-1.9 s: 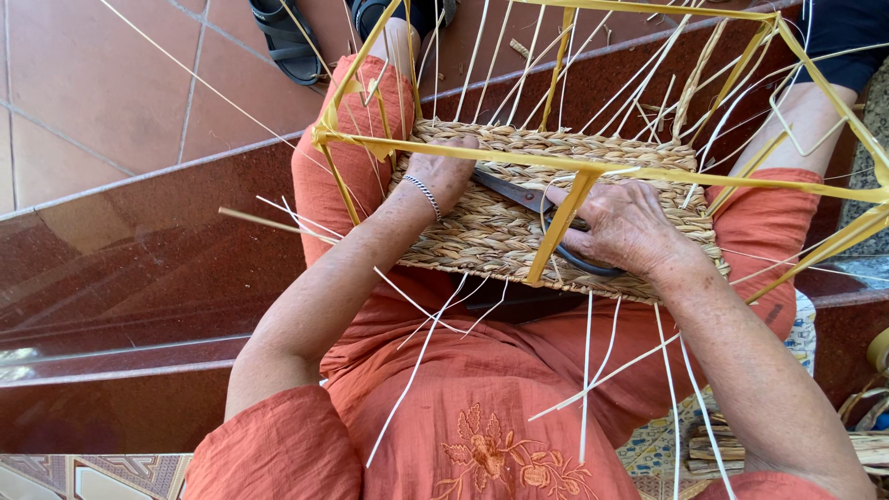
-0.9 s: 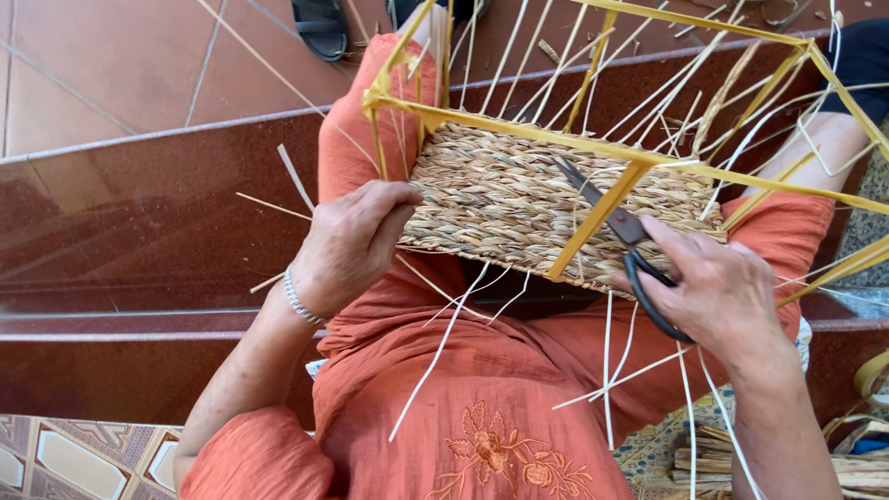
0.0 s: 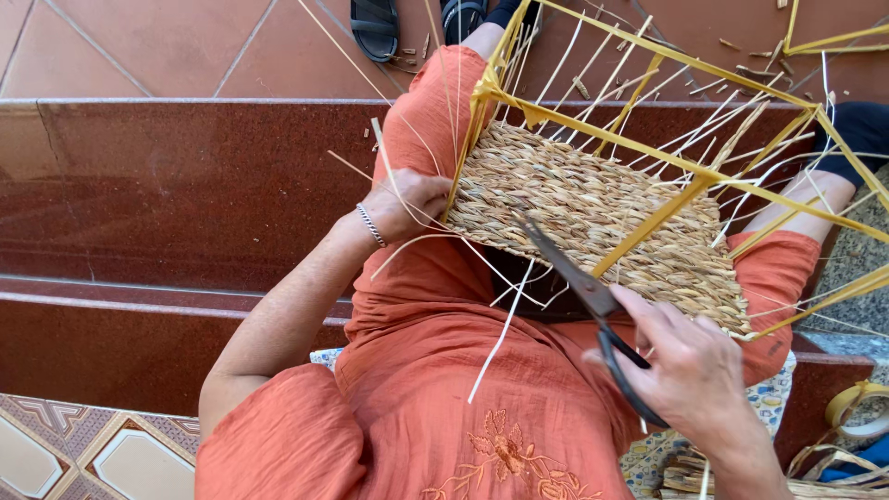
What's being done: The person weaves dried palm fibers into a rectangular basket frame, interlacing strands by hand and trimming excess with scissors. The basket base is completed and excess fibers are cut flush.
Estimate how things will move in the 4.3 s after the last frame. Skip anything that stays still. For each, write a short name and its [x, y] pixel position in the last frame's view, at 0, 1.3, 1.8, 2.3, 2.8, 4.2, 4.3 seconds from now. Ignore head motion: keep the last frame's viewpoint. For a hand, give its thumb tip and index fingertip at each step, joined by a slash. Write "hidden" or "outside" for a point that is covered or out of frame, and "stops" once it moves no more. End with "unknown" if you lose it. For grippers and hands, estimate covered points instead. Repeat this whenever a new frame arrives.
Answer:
woven basket with yellow wire frame: [604, 201] [609, 187] [610, 183] [604, 172] stops
large black-handled scissors: [597, 303] [534, 253] [531, 255] [539, 254] [622, 240] [602, 64] [603, 63]
bunch of long thin pale fiber strands: [354, 67] [354, 67] [354, 67] [354, 67] hidden outside outside
left hand: [448, 202]/[455, 193] [449, 195]/[448, 192] [455, 198]/[465, 188] [396, 160]/[401, 152] [414, 21]/[423, 18] outside outside
right hand: [594, 359]/[624, 290] [543, 286]/[544, 234] [538, 290]/[536, 234] [543, 298]/[552, 234] [625, 316]/[650, 222] [593, 137]/[628, 37] [593, 137]/[629, 38]

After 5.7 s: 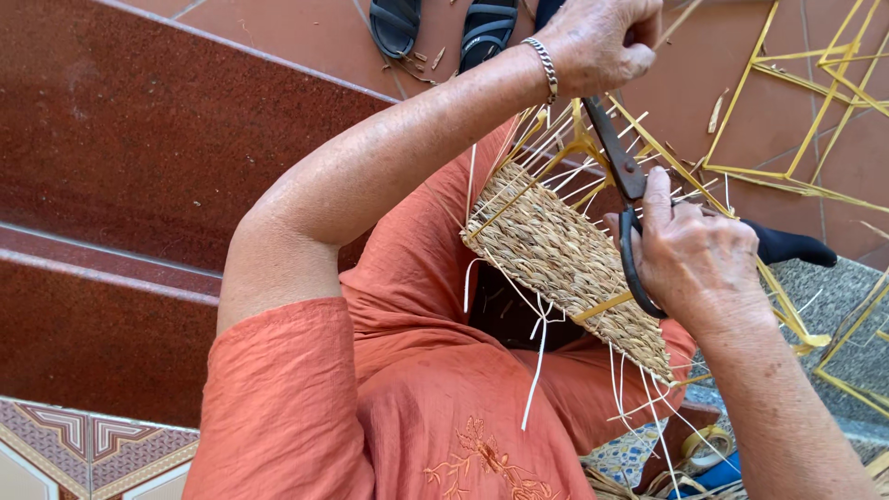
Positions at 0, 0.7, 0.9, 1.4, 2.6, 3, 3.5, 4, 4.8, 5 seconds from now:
woven basket with yellow wire frame: [583, 250] [583, 250] [583, 250] [583, 250] [583, 250] [583, 250] [577, 276] [597, 297] [594, 313] [601, 320]
large black-handled scissors: [629, 187] [651, 190] [668, 208] [730, 346] [571, 458] outside stops
bunch of long thin pale fiber strands: [678, 25] [692, 25] outside [474, 93] [757, 305] [793, 329] [805, 326] [857, 317] [821, 290] [826, 296]
left hand: [649, 52]/[645, 46] [634, 64]/[634, 57] [635, 0]/[630, 5] [458, 180]/[460, 174] [597, 374]/[610, 368] [654, 370]/[648, 369] [691, 350]/[696, 333] [761, 324]/[748, 308] [700, 312]/[689, 314] [705, 319]/[691, 318]
right hand: [616, 221]/[664, 173] [594, 217]/[635, 184] [614, 238]/[649, 189] [681, 370]/[726, 344] [533, 443]/[536, 450] [627, 368]/[626, 358] [653, 363]/[658, 355] [654, 363]/[654, 353] [640, 331]/[645, 326] [638, 331]/[644, 327]

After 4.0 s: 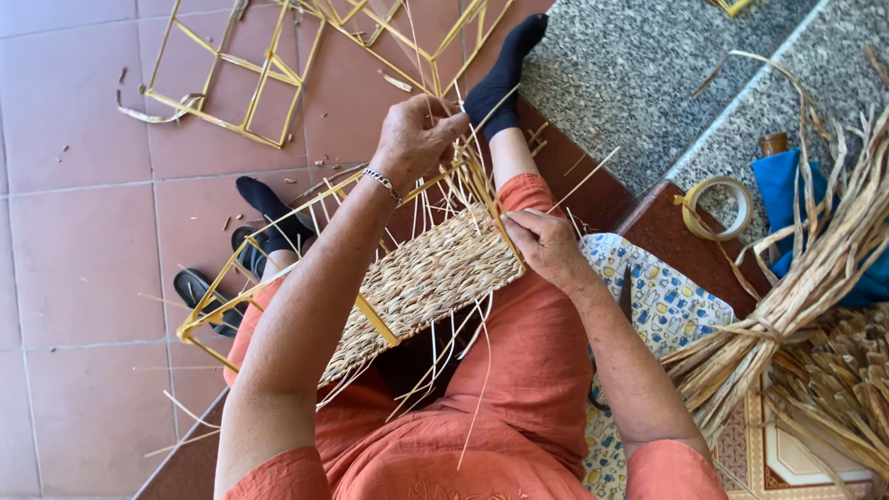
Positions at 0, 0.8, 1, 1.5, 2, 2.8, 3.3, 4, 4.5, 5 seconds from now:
large black-handled scissors: [625, 306] [625, 306] [625, 306] [625, 306] [626, 335] [630, 236] [560, 162] [542, 142] [534, 143] [527, 134]
bunch of long thin pale fiber strands: [417, 56] [339, 107] [345, 104] [421, 95] [471, 75] [456, 36] [474, 40] [475, 35] [477, 35] [462, 27]
left hand: [465, 117]/[458, 120] [417, 184]/[425, 190] [423, 182]/[430, 189] [458, 146]/[459, 154] [487, 117]/[474, 119] [483, 104]/[469, 107] [487, 105]/[479, 106] [493, 94]/[479, 104] [492, 94]/[478, 103] [478, 76]/[467, 83]
right hand: [507, 222]/[505, 215] [478, 220]/[475, 213] [479, 221]/[477, 213] [609, 368]/[623, 371] [604, 396]/[622, 376] [605, 282]/[627, 245] [551, 222]/[565, 174] [538, 208]/[556, 150] [529, 208]/[549, 155] [549, 200]/[563, 170]

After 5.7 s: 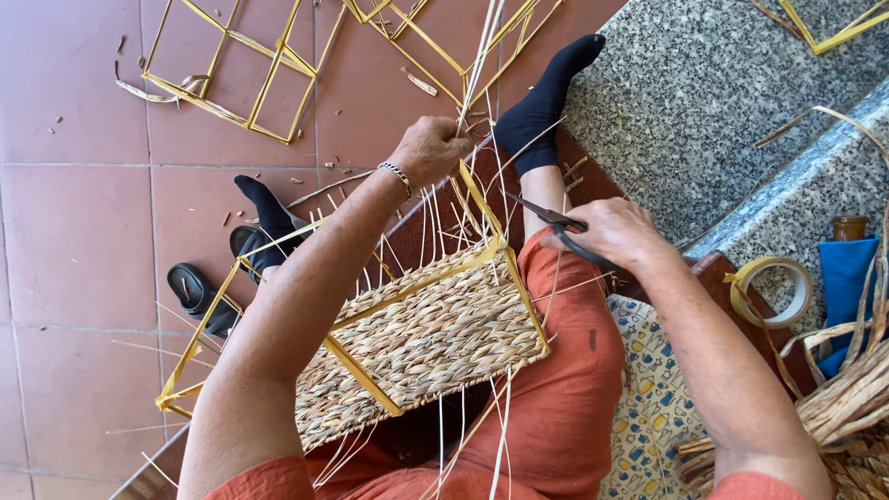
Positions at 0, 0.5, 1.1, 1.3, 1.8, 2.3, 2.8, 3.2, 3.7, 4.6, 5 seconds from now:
large black-handled scissors: [567, 225] [588, 246] [595, 269] [615, 276] [621, 305] [601, 290] [589, 274] [591, 273] [572, 275] [605, 285] [626, 244]
bunch of long thin pale fiber strands: [479, 67] [494, 65] [538, 117] [549, 126] [557, 139] [529, 123] [526, 110] [541, 105] [543, 107] [521, 99] [499, 81]
left hand: [469, 140]/[465, 150] [486, 145]/[467, 150] [527, 164]/[514, 176] [538, 168]/[516, 160] [552, 180]/[522, 189] [534, 170]/[504, 176] [546, 134]/[521, 142] [557, 130]/[533, 137] [561, 129]/[536, 136] [536, 120]/[519, 126] [505, 100]/[478, 121]
right hand: [545, 244]/[565, 233] [569, 261]/[578, 249] [583, 287]/[597, 259] [598, 294]/[615, 259] [607, 329]/[620, 289] [599, 334]/[612, 281] [595, 300]/[592, 267] [590, 300]/[594, 268] [580, 289]/[584, 272] [600, 325]/[603, 267] [621, 298]/[637, 231]

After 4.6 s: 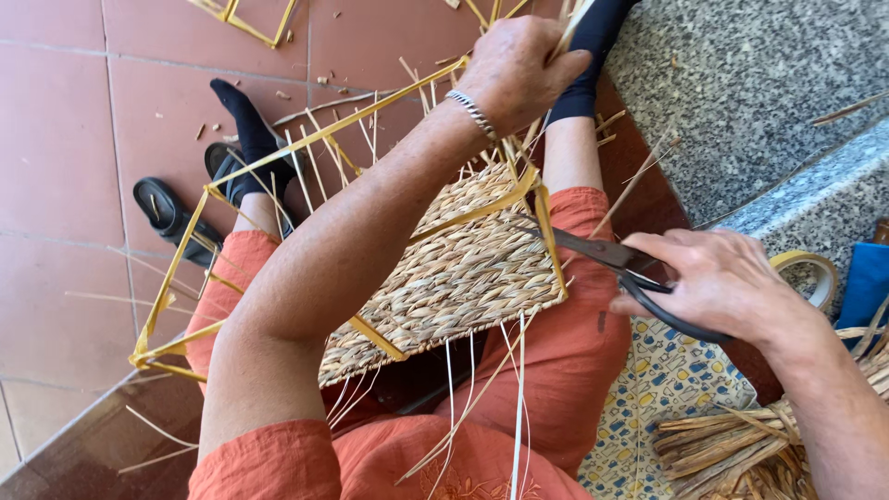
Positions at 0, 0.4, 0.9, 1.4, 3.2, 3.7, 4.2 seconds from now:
large black-handled scissors: [621, 258] [656, 218] [618, 196] [564, 152] hidden hidden [608, 467]
bunch of long thin pale fiber strands: [572, 25] outside outside outside outside hidden hidden
left hand: [586, 56]/[562, 61] [558, 24]/[519, 48] [471, 50]/[441, 83] [490, 50]/[459, 76] [112, 281]/[170, 285] [356, 257]/[353, 248] [278, 452]/[273, 440]
right hand: [614, 305]/[628, 242] [645, 280]/[677, 208] [612, 256]/[642, 174] [584, 195]/[590, 133] unknown

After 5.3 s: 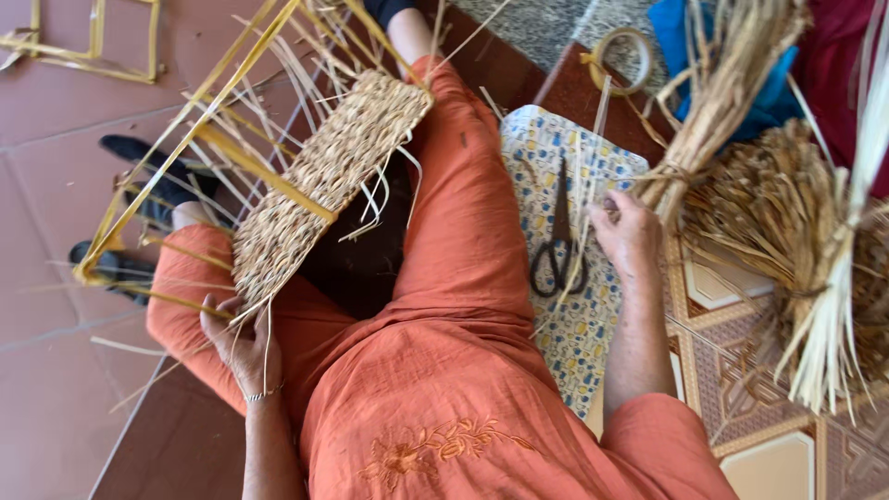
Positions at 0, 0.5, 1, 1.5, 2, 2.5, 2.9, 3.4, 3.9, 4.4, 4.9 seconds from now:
woven basket with yellow wire frame: [285, 167] [236, 119] [253, 120] [267, 119] [263, 114] [258, 109] [260, 107] [256, 103] [238, 98] [270, 111] [247, 116]
bunch of long thin pale fiber strands: [586, 201] [547, 125] [547, 125] [547, 125] [547, 125] [547, 125] [547, 125] [547, 125] [547, 125] [547, 125] hidden
left hand: [268, 306]/[212, 293] [141, 254]/[148, 235] [143, 246]/[166, 238] [187, 284]/[163, 284] [315, 202]/[274, 145] [298, 197]/[266, 155] [267, 239]/[221, 200] [272, 194]/[239, 162] [239, 242]/[189, 222] [239, 212]/[241, 216] [282, 252]/[245, 213]
right hand: [588, 212]/[603, 198] [380, 13]/outside [386, 28]/[393, 36] [436, 78]/[451, 59] [351, 139]/[324, 99] [360, 127]/[334, 88] [312, 173]/[279, 138] [318, 146]/[297, 95] [292, 187]/[243, 158] [339, 173]/[328, 158] [364, 138]/[363, 86]

